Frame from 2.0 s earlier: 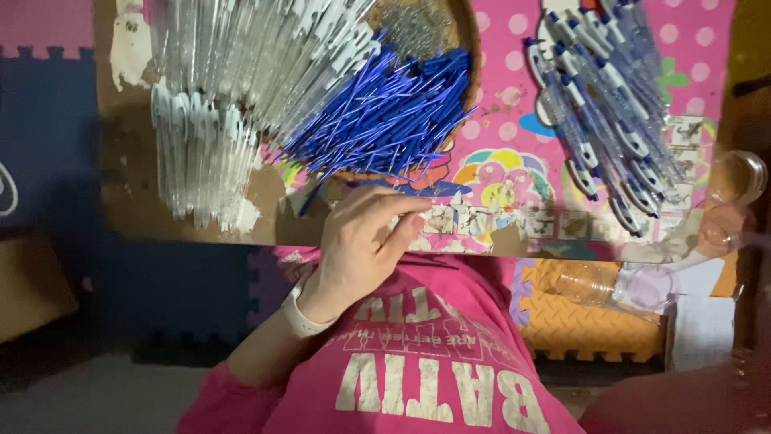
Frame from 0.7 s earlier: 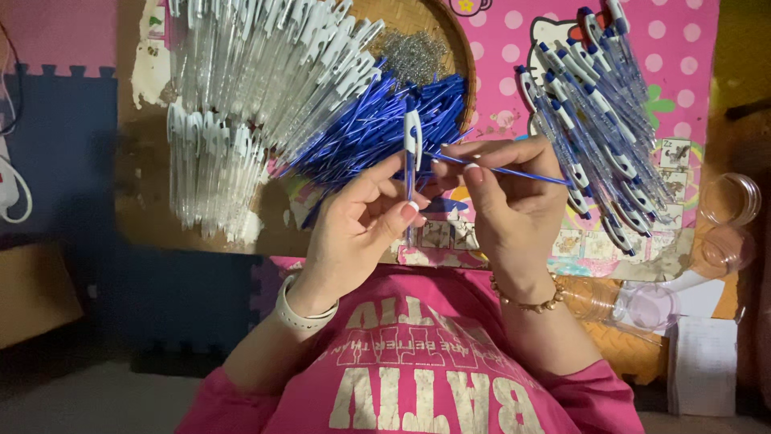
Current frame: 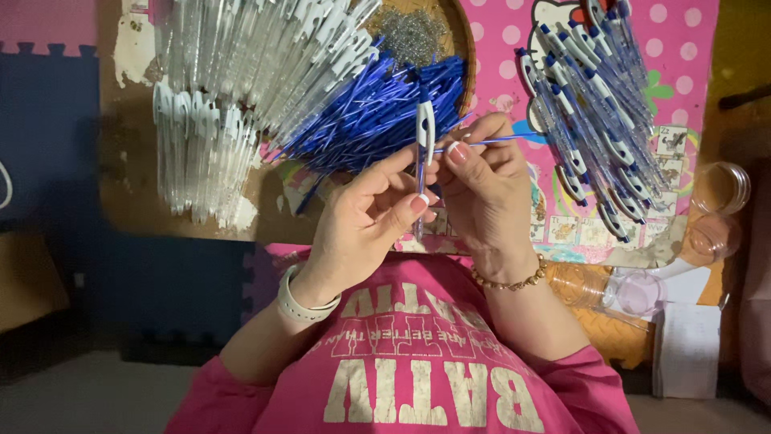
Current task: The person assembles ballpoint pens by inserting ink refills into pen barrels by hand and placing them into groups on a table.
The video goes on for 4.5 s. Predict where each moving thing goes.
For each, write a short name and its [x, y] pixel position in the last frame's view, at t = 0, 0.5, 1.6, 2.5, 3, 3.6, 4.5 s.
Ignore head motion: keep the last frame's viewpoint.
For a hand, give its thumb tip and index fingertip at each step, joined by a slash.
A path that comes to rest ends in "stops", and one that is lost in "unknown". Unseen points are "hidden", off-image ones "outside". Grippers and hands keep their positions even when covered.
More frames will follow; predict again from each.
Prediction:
clear pen barrel with white clip: [423, 163] [416, 159] [395, 177] [372, 178] [396, 151] [350, 153] hidden
thin blue plastic rod: [484, 142] [481, 155] [510, 137] [570, 121] [498, 135] [522, 142] [518, 141]
blue pen refill with push button: hidden hidden [452, 136] [503, 116] [453, 149] [449, 133] [448, 133]
left hand: [423, 202]/[421, 148] [414, 194]/[406, 146] [370, 191]/[395, 180] [354, 187]/[380, 172] [379, 143]/[397, 149] [335, 151]/[343, 145] [194, 197]/[200, 169]
right hand: [450, 147]/[466, 141] [438, 144]/[465, 147] [474, 114]/[454, 118] [530, 95]/[514, 99] [461, 125]/[428, 125] [474, 125]/[469, 111] [472, 124]/[470, 112]

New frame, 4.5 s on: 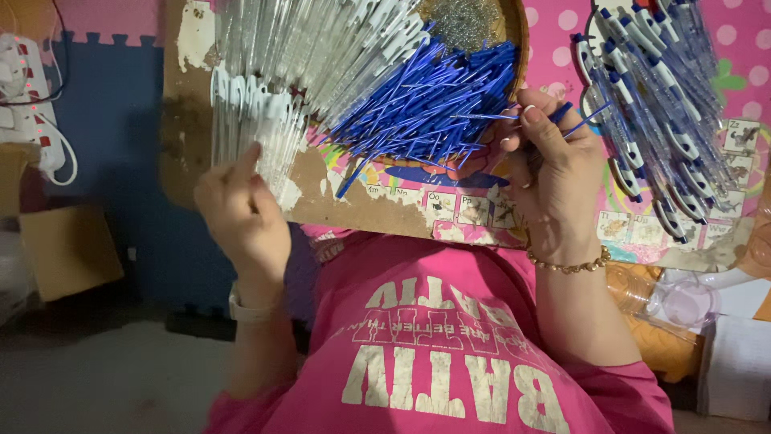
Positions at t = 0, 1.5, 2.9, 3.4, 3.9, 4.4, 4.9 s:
thin blue plastic rod: [576, 127] [616, 121] hidden hidden [614, 202] [567, 194] [537, 209]
blue pen refill with push button: [500, 117] [526, 105] hidden hidden hidden hidden hidden
clear pen barrel with white clip: hidden hidden hidden [665, 171] [517, 222] [468, 190] [461, 191]
left hand: [248, 174]/[255, 147] [411, 29]/outside [389, 178]/[394, 170] [455, 187]/[466, 176] [499, 206]/[505, 200] [464, 204]/[471, 192] [465, 199]/[472, 191]
right hand: [527, 108]/[525, 96] [564, 97]/[555, 81] [626, 152]/[643, 141] [621, 153]/[659, 124] [556, 187]/[534, 160] [545, 182]/[535, 183] [491, 193]/[512, 190]

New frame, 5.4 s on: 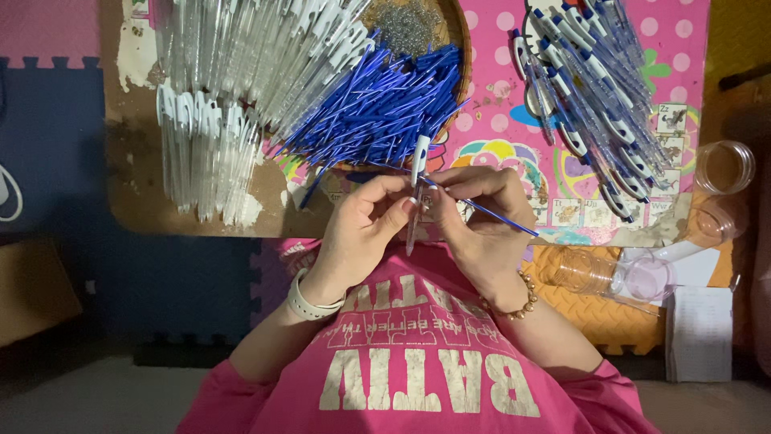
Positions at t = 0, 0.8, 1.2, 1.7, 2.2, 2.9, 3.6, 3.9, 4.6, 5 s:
thin blue plastic rod: [479, 207] [475, 213] [451, 229] [470, 231] [464, 234] [461, 237] [463, 237] [459, 236] [444, 238] [501, 161]
left hand: [419, 197]/[424, 188] [416, 201]/[418, 193] [416, 199]/[421, 192] [417, 202]/[423, 198] [418, 206]/[418, 202] [407, 199]/[412, 195] [418, 204]/[419, 202] [417, 205]/[417, 203] [410, 198]/[412, 192] [401, 200]/[407, 193]
right hand: [430, 188]/[454, 189] [431, 187]/[449, 196] [421, 196]/[423, 222] [426, 200]/[431, 208] [422, 198]/[419, 221] [427, 195]/[426, 207] [412, 195]/[423, 213] [416, 193]/[427, 224] [411, 196]/[420, 227] [472, 151]/[444, 151]

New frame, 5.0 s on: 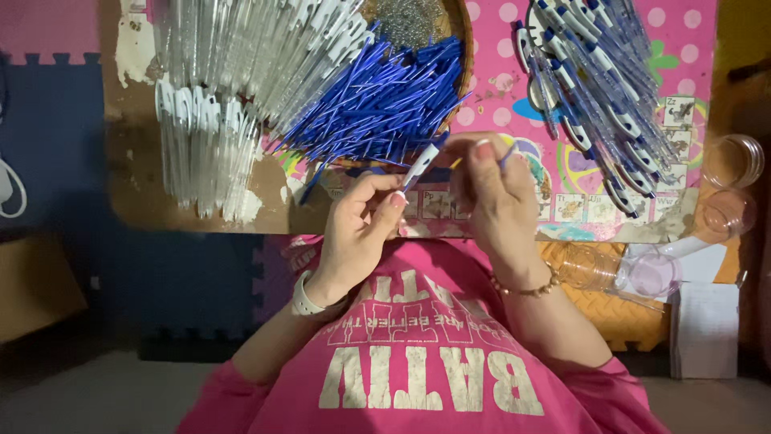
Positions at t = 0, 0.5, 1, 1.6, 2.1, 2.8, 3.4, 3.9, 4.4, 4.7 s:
thin blue plastic rod: [504, 157] [538, 120] [518, 125] [538, 120] [531, 119] [552, 108] [519, 31] [508, 100] [536, 125] [546, 138]
clear pen barrel with white clip: [404, 187] [383, 172] [389, 139] [278, 167] [190, 140] hidden hidden hidden hidden hidden
blue pen refill with push button: [437, 143] [464, 116] [449, 113] [461, 110] [438, 112] [447, 102] [408, 29] [418, 107] [449, 122] [458, 133]
left hand: [401, 197]/[407, 190] [370, 179]/[387, 173] [366, 153]/[381, 135] [272, 177]/[273, 160] [194, 148]/[193, 134] [349, 136]/[347, 126] [174, 183]/[179, 177] [210, 176]/[196, 168] stops
right hand: [474, 147]/[445, 147] [506, 87]/[488, 100] [467, 110]/[450, 106] [491, 97]/[484, 108] [486, 96]/[482, 107] [500, 84]/[492, 93] [450, 16]/[459, 34] [446, 93]/[450, 97] [479, 112]/[483, 116] [499, 121]/[501, 125]

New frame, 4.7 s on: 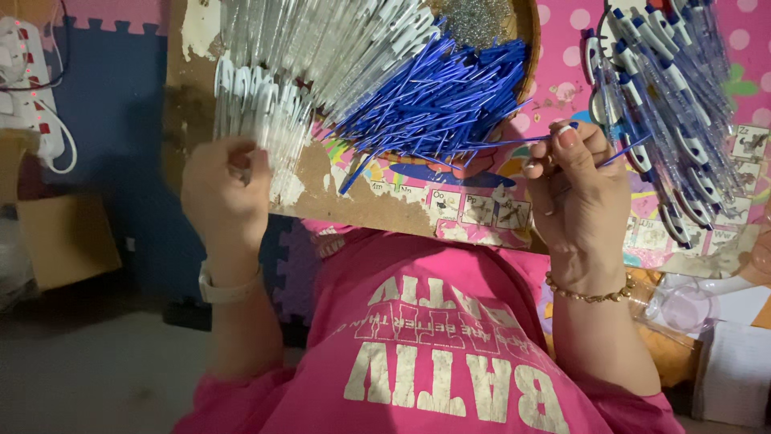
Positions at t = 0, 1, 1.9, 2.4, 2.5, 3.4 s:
thin blue plastic rod: [614, 156] [666, 170] [591, 193] [528, 151] hidden hidden
blue pen refill with push button: [518, 141] [558, 151] [487, 175] hidden hidden hidden
right hand: [565, 133]/[565, 137] [611, 142]/[604, 152] [528, 175]/[525, 170] [488, 136]/[482, 115] [441, 90]/[427, 83] [651, 149]/[661, 138]

